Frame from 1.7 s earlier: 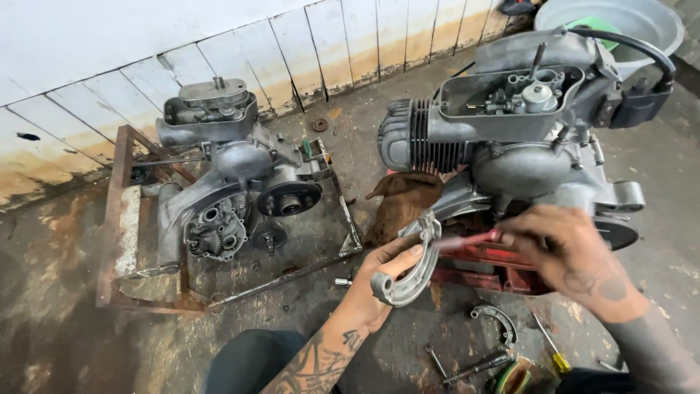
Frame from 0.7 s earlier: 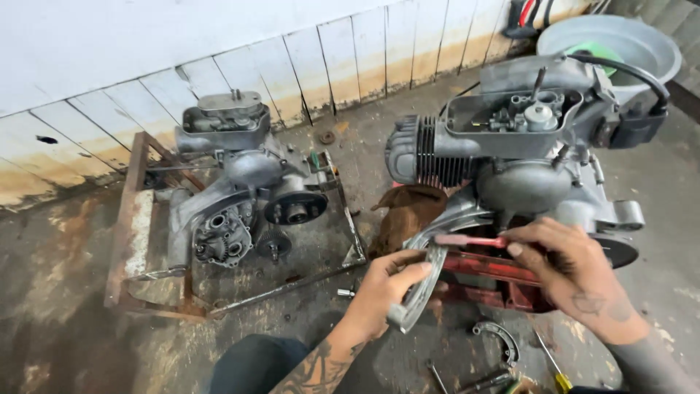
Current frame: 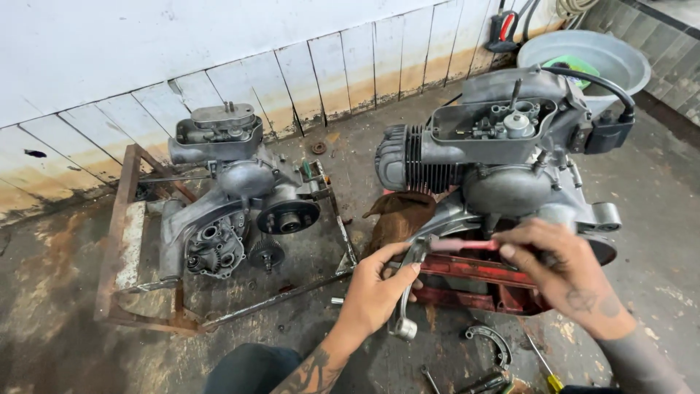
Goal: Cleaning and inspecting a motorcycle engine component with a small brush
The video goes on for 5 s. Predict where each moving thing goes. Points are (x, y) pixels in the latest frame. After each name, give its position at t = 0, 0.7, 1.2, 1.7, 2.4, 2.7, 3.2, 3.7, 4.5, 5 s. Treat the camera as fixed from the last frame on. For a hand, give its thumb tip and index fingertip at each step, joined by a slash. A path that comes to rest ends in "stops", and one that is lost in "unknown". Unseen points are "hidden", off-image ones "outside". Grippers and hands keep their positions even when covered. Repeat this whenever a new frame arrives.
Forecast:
red toothbrush: (481, 245) (484, 240) (469, 248) (472, 252) (472, 250) (474, 246) (465, 257) (456, 271) (458, 261) (451, 280)
left hand: (414, 270)/(420, 250) (412, 271)/(411, 247) (408, 258)/(414, 243) (412, 266)/(411, 240) (414, 269)/(411, 239) (414, 267)/(413, 240) (409, 262)/(417, 245) (403, 256)/(417, 252) stops
right hand: (506, 251)/(497, 237) (512, 254)/(506, 236) (496, 256)/(488, 240) (505, 257)/(499, 241) (506, 255)/(501, 241) (508, 257)/(501, 242) (500, 266)/(490, 250) (485, 275)/(477, 258) (489, 276)/(474, 257) (482, 282)/(472, 265)

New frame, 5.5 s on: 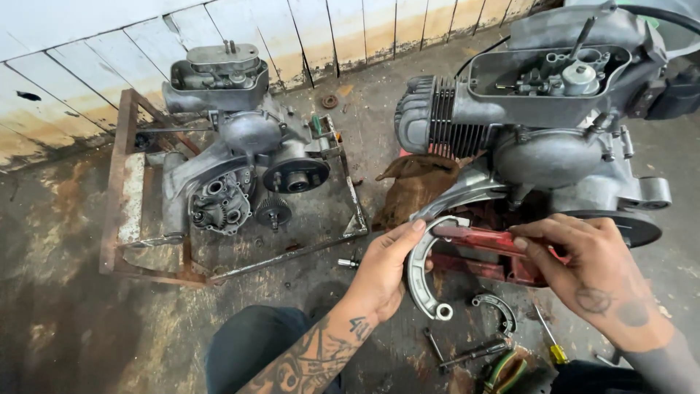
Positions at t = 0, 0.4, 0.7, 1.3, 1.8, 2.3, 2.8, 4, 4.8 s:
curved silver brake shoe: (416, 269) (412, 268) (411, 269) (415, 277) (415, 277) (411, 267) (413, 253) (418, 258) (369, 224)
red toothbrush: (486, 235) (483, 236) (484, 228) (485, 241) (491, 232) (460, 253) (469, 231) (475, 274) (456, 263)
left hand: (419, 228)/(434, 231) (415, 227)/(432, 229) (416, 227)/(432, 229) (425, 235)/(442, 233) (425, 234)/(440, 230) (414, 225)/(431, 216) (407, 219)/(417, 202) (426, 239)/(431, 217) (359, 199)/(366, 190)
right hand: (512, 256)/(507, 244) (511, 254)/(506, 238) (516, 245)/(510, 229) (516, 246)/(506, 230) (526, 246)/(514, 229) (499, 262)/(491, 248) (500, 261)/(497, 249) (508, 286)/(502, 270) (490, 274)/(485, 258)

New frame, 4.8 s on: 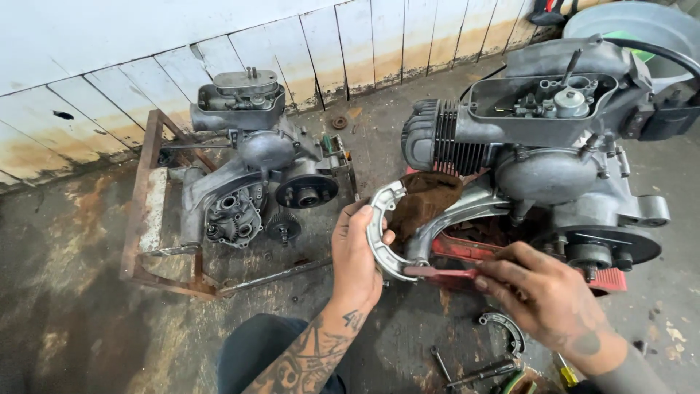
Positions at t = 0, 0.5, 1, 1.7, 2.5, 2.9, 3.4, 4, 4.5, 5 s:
curved silver brake shoe: (374, 234) (368, 232) (410, 266) (420, 274) (426, 263) (442, 249) (441, 247) (435, 243) (421, 270) (404, 273)
red toothbrush: (456, 273) (459, 276) (455, 273) (483, 244) (502, 223) (506, 231) (497, 243) (494, 236) (523, 208) (499, 234)
left hand: (365, 211)/(372, 203) (355, 208)/(367, 206) (405, 231)/(418, 226) (416, 239)/(422, 231) (430, 249)/(431, 228) (449, 265)/(445, 235) (449, 265)/(443, 236) (444, 260)/(433, 227) (425, 247)/(434, 222) (400, 232)/(429, 233)
right hand: (488, 283)/(483, 269) (491, 286)/(485, 266) (488, 284)/(484, 267) (523, 259)/(518, 240) (535, 244)/(530, 234) (539, 250)/(533, 236) (532, 257)/(528, 237) (528, 255)/(525, 234) (544, 229)/(547, 221) (517, 247)/(516, 242)

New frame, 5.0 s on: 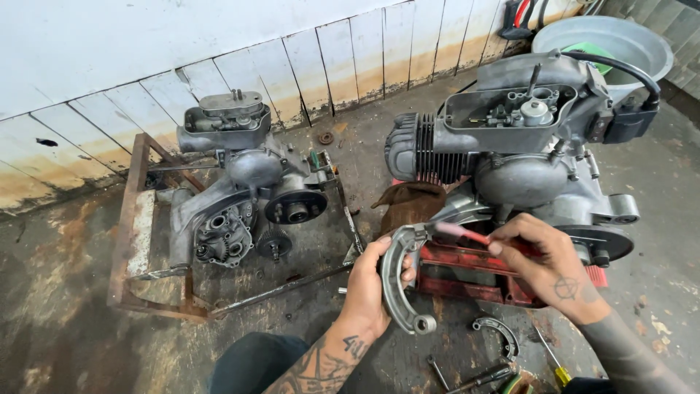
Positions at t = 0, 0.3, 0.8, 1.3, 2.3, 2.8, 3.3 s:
curved silver brake shoe: (390, 280) (390, 280) (391, 283) (393, 284) (391, 285) (395, 285) (405, 279)
left hand: (384, 240)/(412, 240) (383, 240)/(407, 239) (385, 241)/(407, 239) (388, 241)/(410, 240) (387, 242)/(414, 240) (392, 243)/(411, 243) (403, 248)/(411, 230)
right hand: (496, 249)/(496, 244) (498, 250)/(498, 243) (497, 252)/(500, 245) (502, 249)/(503, 241) (506, 255)/(509, 243) (508, 249)/(510, 240) (499, 259)/(498, 244)

